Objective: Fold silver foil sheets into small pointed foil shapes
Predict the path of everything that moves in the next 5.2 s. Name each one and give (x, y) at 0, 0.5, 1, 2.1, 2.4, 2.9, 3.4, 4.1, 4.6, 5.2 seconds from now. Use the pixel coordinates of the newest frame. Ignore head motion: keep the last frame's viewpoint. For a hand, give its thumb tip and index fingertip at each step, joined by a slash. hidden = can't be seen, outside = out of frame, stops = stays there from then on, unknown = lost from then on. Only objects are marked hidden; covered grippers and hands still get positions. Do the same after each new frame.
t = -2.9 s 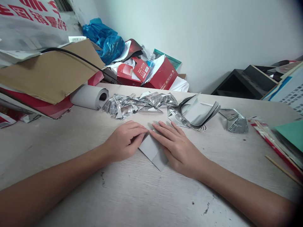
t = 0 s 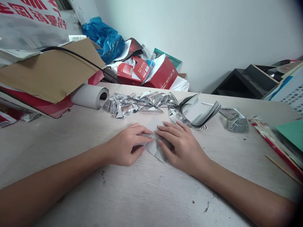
silver foil sheet with grey paper back: (155, 140) (156, 141) (156, 132) (153, 127) (151, 128) (150, 125) (153, 127) (154, 130) stops
left hand: (144, 144)/(156, 142) (146, 145)/(156, 144) (145, 146)/(156, 142) (148, 146)/(150, 144) (151, 151)/(150, 147) (152, 157)/(158, 147) (140, 125)/(140, 115) (141, 127)/(142, 117) (143, 125)/(140, 114) (142, 128)/(142, 117)
right hand: (161, 142)/(155, 133) (154, 155)/(151, 134) (160, 151)/(154, 146) (158, 153)/(151, 143) (165, 148)/(154, 140) (170, 135)/(163, 125) (167, 135)/(162, 123) (167, 132)/(163, 127) (167, 130)/(165, 122) (169, 133)/(164, 123)

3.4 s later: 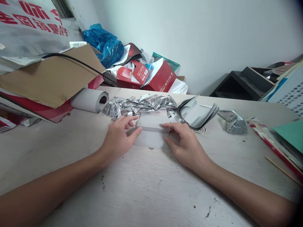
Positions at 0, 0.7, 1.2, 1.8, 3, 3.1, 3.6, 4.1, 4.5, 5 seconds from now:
left hand: (139, 129)/(139, 119) (141, 131)/(142, 120) (142, 128)/(140, 117) (141, 131)/(141, 120) (143, 129)/(144, 126) (142, 130)/(144, 127) (140, 133)/(142, 123) (142, 133)/(142, 124) (139, 129)/(141, 123) (143, 140)/(148, 136)
right hand: (167, 137)/(161, 126) (167, 135)/(163, 130) (167, 133)/(164, 125) (169, 136)/(163, 125) (166, 135)/(161, 128) (166, 136)/(160, 128) (166, 136)/(160, 133) (166, 136)/(160, 129) (166, 136)/(161, 126) (156, 149)/(152, 137)

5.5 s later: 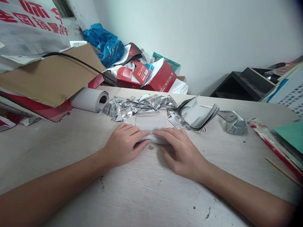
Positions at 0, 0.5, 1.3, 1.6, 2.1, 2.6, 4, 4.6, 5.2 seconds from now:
silver foil sheet with grey paper back: (151, 129) (154, 132) (153, 132) (152, 132) (150, 137) (150, 137) (152, 151) (154, 150) (152, 144)
left hand: (147, 141)/(148, 134) (139, 139)/(149, 136) (149, 145)/(149, 134) (143, 138)/(148, 132) (143, 141)/(150, 138) (144, 140)/(151, 135) (148, 145)/(152, 136) (145, 144)/(151, 139) (144, 139)/(148, 136)
right hand: (163, 148)/(153, 134) (168, 142)/(158, 138) (161, 145)/(157, 137) (157, 150)/(156, 139) (155, 163)/(148, 146) (157, 162)/(148, 152) (166, 152)/(151, 133) (169, 154)/(150, 144) (172, 147)/(153, 142)

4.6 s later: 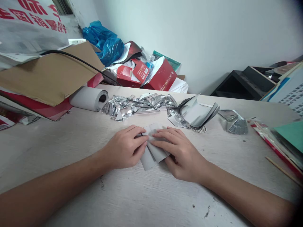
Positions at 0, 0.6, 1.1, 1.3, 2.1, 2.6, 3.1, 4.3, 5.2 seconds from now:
silver foil sheet with grey paper back: (153, 149) (152, 143) (155, 138) (155, 138) (155, 134) (154, 139) (154, 140) (150, 137) (148, 138)
left hand: (144, 143)/(150, 138) (144, 138)/(148, 136) (139, 138)/(149, 121) (139, 138)/(149, 128) (143, 139)/(150, 133) (145, 140)/(153, 129) (145, 140)/(151, 135) (146, 144)/(150, 138) (145, 142)/(151, 134)
right hand: (168, 153)/(150, 143) (172, 146)/(153, 141) (180, 140)/(162, 133) (180, 137)/(164, 127) (164, 136)/(162, 120) (163, 140)/(155, 129) (166, 141)/(155, 132) (161, 149)/(152, 132) (154, 160)/(149, 151)

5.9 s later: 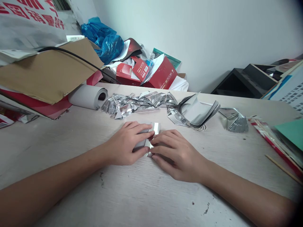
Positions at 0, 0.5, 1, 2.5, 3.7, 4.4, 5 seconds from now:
silver foil sheet with grey paper back: (151, 137) (150, 138) (149, 139) (155, 135) (159, 137) (159, 135) (160, 135)
left hand: (147, 147)/(156, 136) (147, 147)/(156, 135) (144, 138)/(150, 132) (143, 139)/(147, 138) (146, 142)/(152, 134) (146, 140)/(151, 134) (147, 143)/(149, 140)
right hand: (156, 157)/(152, 154) (156, 158)/(151, 153) (153, 156)/(152, 144) (159, 140)/(160, 123) (166, 142)/(161, 122) (174, 127)/(167, 116) (163, 137)/(169, 110)

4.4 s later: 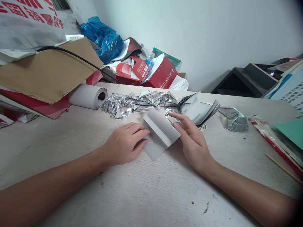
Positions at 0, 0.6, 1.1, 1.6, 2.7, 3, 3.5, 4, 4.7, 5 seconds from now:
silver foil sheet with grey paper back: (159, 134) (159, 134) (159, 135) (154, 139) (150, 142) (152, 140) (153, 136) (155, 137) (158, 133) (157, 133)
left hand: (145, 140)/(150, 133) (146, 142)/(148, 140) (147, 144)/(151, 140) (148, 143)/(151, 133) (145, 142)/(146, 142) (143, 141)/(150, 137) (143, 141)/(145, 139) (142, 140)/(150, 135) (146, 143)/(155, 134) (147, 144)/(154, 135)
right hand: (174, 127)/(166, 116) (163, 136)/(168, 110) (164, 134)/(170, 110) (160, 138)/(158, 123) (156, 147)/(149, 139) (154, 151)/(149, 137) (156, 150)/(151, 135) (157, 147)/(152, 130) (163, 135)/(159, 126) (164, 135)/(160, 129)

